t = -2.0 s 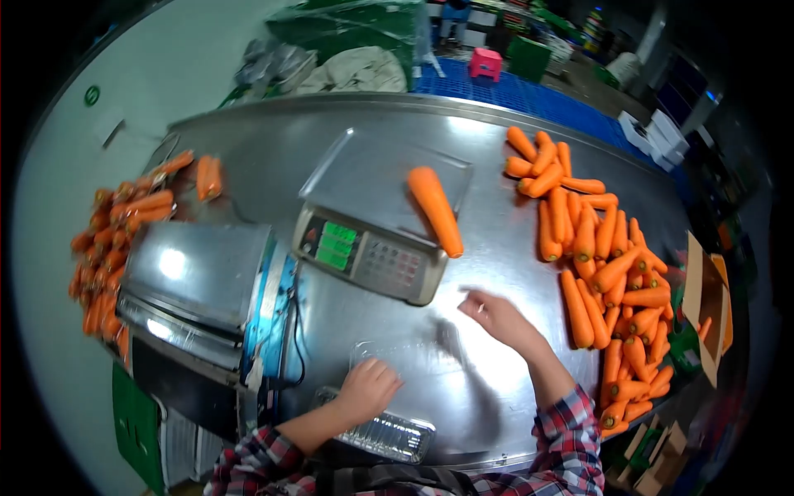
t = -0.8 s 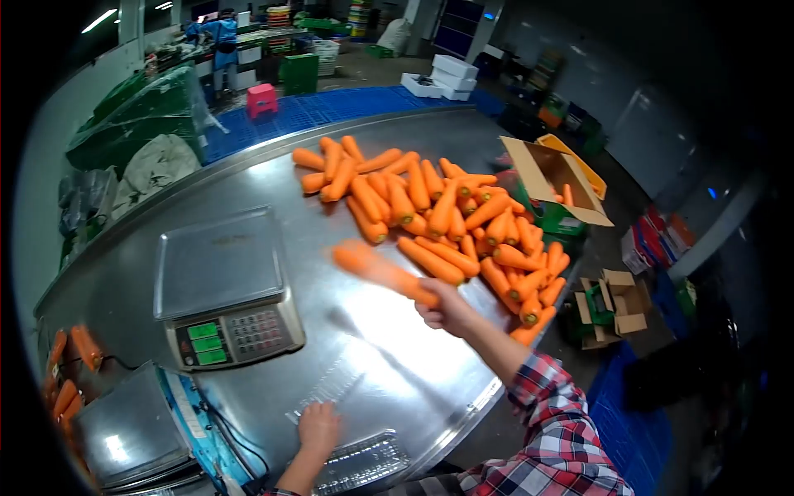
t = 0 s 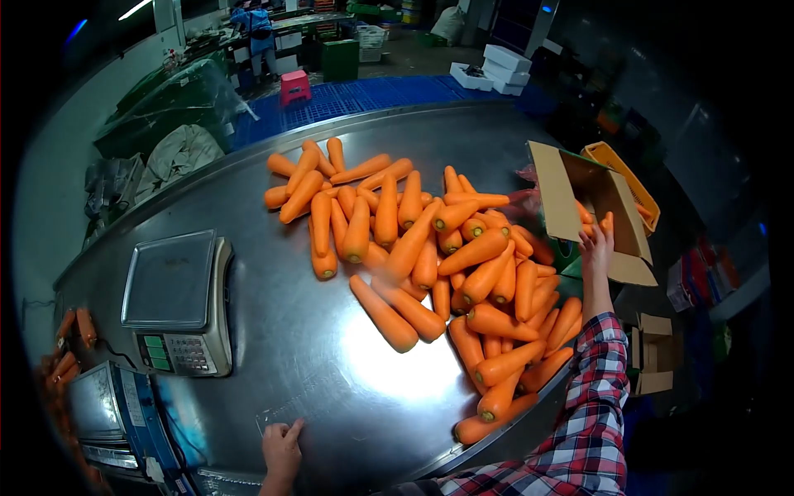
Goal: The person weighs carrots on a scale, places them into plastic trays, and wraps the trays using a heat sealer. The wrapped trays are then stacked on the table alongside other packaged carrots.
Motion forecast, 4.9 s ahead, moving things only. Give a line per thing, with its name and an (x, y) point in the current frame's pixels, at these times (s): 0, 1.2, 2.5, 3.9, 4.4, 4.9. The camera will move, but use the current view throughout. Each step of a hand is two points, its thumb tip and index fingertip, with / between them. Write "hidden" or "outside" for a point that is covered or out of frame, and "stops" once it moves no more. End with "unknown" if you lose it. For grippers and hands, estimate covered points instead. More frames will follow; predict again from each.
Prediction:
long tapered carrot: hidden hidden (326, 422) (169, 295) (160, 276) (332, 423)
blunt orange carrot: hidden hidden (418, 318) (391, 362) (395, 371) (380, 369)
clear plastic tray: (298, 412) (322, 413) (338, 413) stops
left hand: (293, 436)/(300, 425) (323, 416)/(330, 404) (308, 441)/(290, 417) (104, 300)/(98, 297) (167, 301)/(149, 288) (318, 448)/(305, 421)
right hand: (595, 226)/(596, 222) (370, 345)/(357, 324) (433, 337)/(439, 301) (401, 372)/(410, 361) (406, 381)/(413, 372) (392, 376)/(401, 354)

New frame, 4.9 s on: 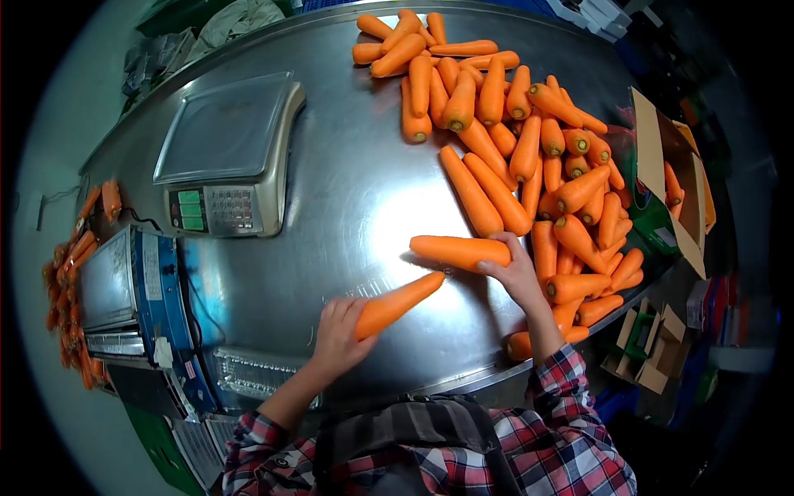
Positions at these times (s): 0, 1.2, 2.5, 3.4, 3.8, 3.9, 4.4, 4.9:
long tapered carrot: (396, 305) (336, 338) (87, 314) (102, 303) (99, 305) (96, 307) (122, 393) (112, 430)
blunt orange carrot: (462, 253) (373, 325) (92, 294) (92, 295) (90, 297) (87, 300) (123, 378) (110, 419)
clear plastic tray: (395, 291) (357, 325) (87, 310) (87, 310) (86, 311) (82, 314) (119, 388) (110, 421)
left hand: (369, 334)/(365, 299) (304, 322)/(303, 293) (87, 344)/(85, 344) (73, 285)/(78, 282) (78, 295)/(83, 299) (76, 303)/(81, 307) (105, 385)/(112, 391) (106, 427)/(111, 416)
right hand: (480, 263)/(490, 242) (405, 357)/(410, 356) (117, 344)/(121, 347) (96, 273)/(99, 269) (98, 290)/(104, 298) (96, 293)/(102, 302) (131, 375)/(137, 379) (93, 361)/(98, 370)

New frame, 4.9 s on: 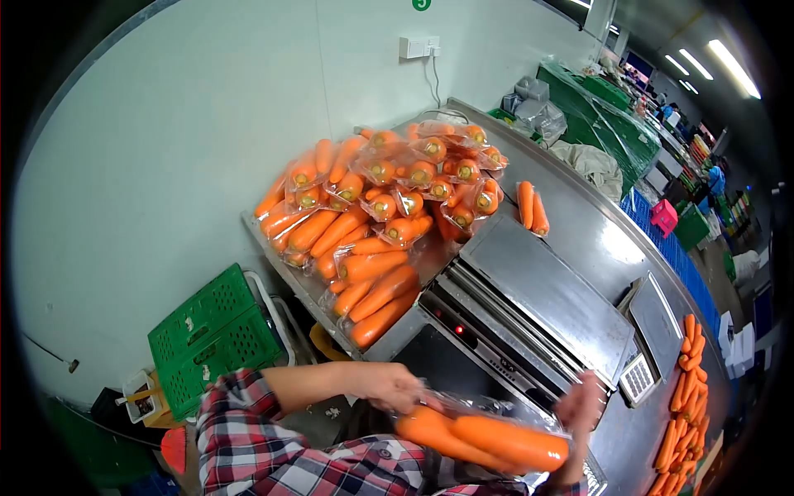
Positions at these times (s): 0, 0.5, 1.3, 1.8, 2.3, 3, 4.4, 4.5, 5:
long tapered carrot: (449, 440) (436, 434) (321, 124) hidden hidden hidden hidden hidden hidden
blunt orange carrot: (512, 441) (489, 432) (341, 126) hidden hidden hidden hidden hidden hidden
clear plastic tray: (481, 435) (458, 429) (329, 126) hidden hidden hidden hidden hidden hidden
clear plastic tray: hidden hidden hidden hidden hidden (618, 463) (621, 490) stops
stack of clear plastic trays: (593, 477) (593, 477) (593, 477) (580, 474) (590, 473) (587, 482) (575, 473) stops
left hand: (409, 414)/(434, 409) (479, 399)/(511, 403) (311, 133)/(324, 138) (415, 185)/(407, 187) (613, 441)/(619, 429) (619, 472)/(622, 471) (614, 488)/(627, 480) (614, 484)/(629, 475) (619, 480)/(632, 464)
right hand: (586, 382)/(575, 391) (536, 408)/(509, 405) (508, 410)/(493, 399) outside/(583, 491) outside (655, 488)/(661, 486) (675, 485)/(670, 492) (670, 494)/(665, 495) outside

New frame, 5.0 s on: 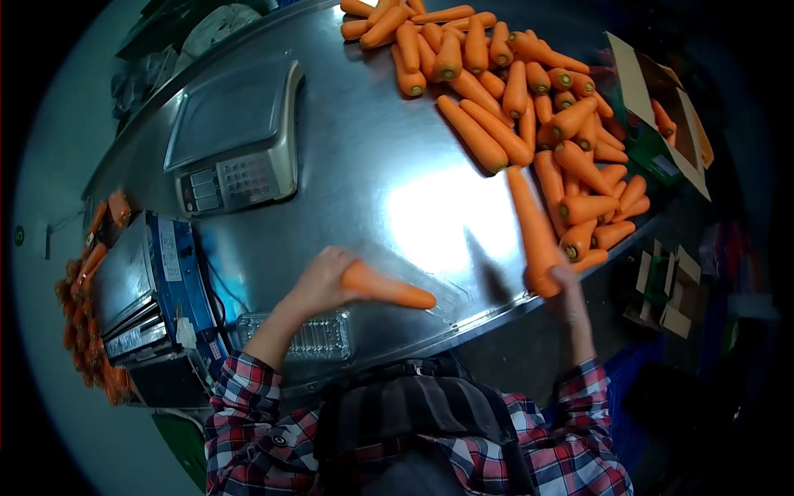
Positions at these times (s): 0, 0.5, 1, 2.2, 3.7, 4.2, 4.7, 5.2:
slim orange carrot: (387, 286) (398, 283) (327, 306) (99, 317) (98, 325) (101, 322) (111, 389) (168, 413)
thick orange carrot: (536, 233) (437, 284) (352, 292) (100, 295) (95, 304) (100, 303) (106, 375) (159, 394)
clear plastic tray: (411, 285) (418, 280) (343, 297) (99, 310) (97, 315) (101, 313) (108, 381) (163, 403)
left hand: (361, 298)/(361, 257) (371, 282)/(376, 245) (310, 307)/(307, 270) (94, 317)/(94, 305) (69, 299)/(71, 296) (94, 305)/(98, 311) (98, 368)/(101, 370) (150, 415)/(159, 418)
right hand: (556, 268)/(542, 246) (457, 314)/(464, 276) (396, 319)/(402, 290) (124, 291)/(127, 286) (92, 266)/(95, 271) (115, 282)/(122, 282) (122, 358)/(130, 358) (133, 372)/(135, 366)

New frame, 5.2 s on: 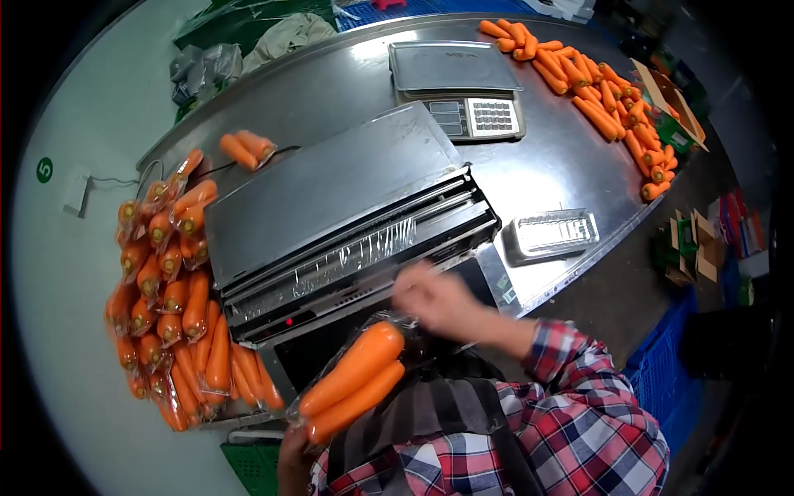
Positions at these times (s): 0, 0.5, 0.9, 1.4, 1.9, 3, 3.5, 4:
slim orange carrot: (356, 403) (350, 438) (341, 415) (103, 291) hidden hidden hidden hidden
thick orange carrot: (355, 367) (387, 418) (357, 383) (76, 285) hidden hidden hidden hidden
clear plastic tray: (352, 384) (373, 417) (347, 395) (90, 289) hidden hidden hidden hidden
digital weighing scale: (457, 88) (457, 88) (457, 88) (457, 88) (457, 88) (454, 88) (459, 91) (523, 99)
left hand: (313, 419)/(325, 420) (322, 384)/(325, 383) (288, 383)/(332, 377) (92, 338)/(101, 311) (102, 300)/(112, 284) (426, 64)/(398, 66) (411, 71)/(396, 96) (492, 84)/(491, 107)
right hand: (403, 285)/(406, 276) (361, 401)/(353, 408) (396, 326)/(389, 341) (374, 320)/(361, 321) (522, 253)/(514, 257) (522, 108)/(517, 111) (525, 111)/(520, 114) (590, 125)/(587, 125)

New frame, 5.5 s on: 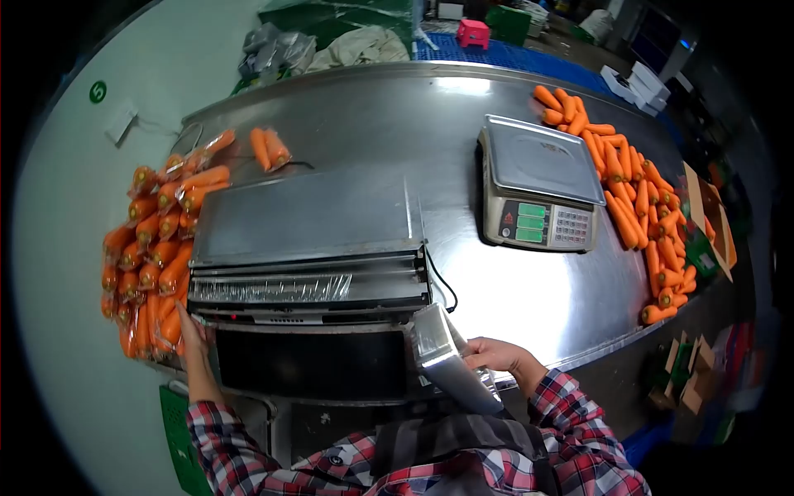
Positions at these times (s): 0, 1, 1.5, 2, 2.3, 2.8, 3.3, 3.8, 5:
stack of clear plastic trays: (453, 360) (519, 325) (578, 323) (580, 319) (572, 327) (575, 336) stops
clear plastic tray: hidden hidden hidden hidden hidden (581, 283) (570, 286) (580, 278) (603, 276)
film wrapping heat sealer: (313, 288) (371, 271) (364, 268) stops
long orange carrot: (620, 219) (620, 219) (620, 219) (620, 219) (624, 221) (622, 214) (586, 168) (592, 170) (586, 174)
left hand: (174, 300)/(190, 325) (221, 307)/(238, 314) (291, 307)/(264, 286) (574, 343)/(582, 325) (560, 352)/(562, 349) (567, 297)/(571, 289) (564, 308)/(566, 301) (606, 284)/(594, 292) (584, 178)/(558, 146)
right hand: (464, 364)/(456, 366) (529, 329)/(517, 317) (593, 318)/(594, 308) (604, 296)/(599, 286) (638, 247)/(641, 239) (634, 228)/(627, 231) (603, 189)/(607, 174) (602, 293)/(603, 281) (615, 286)/(611, 284)

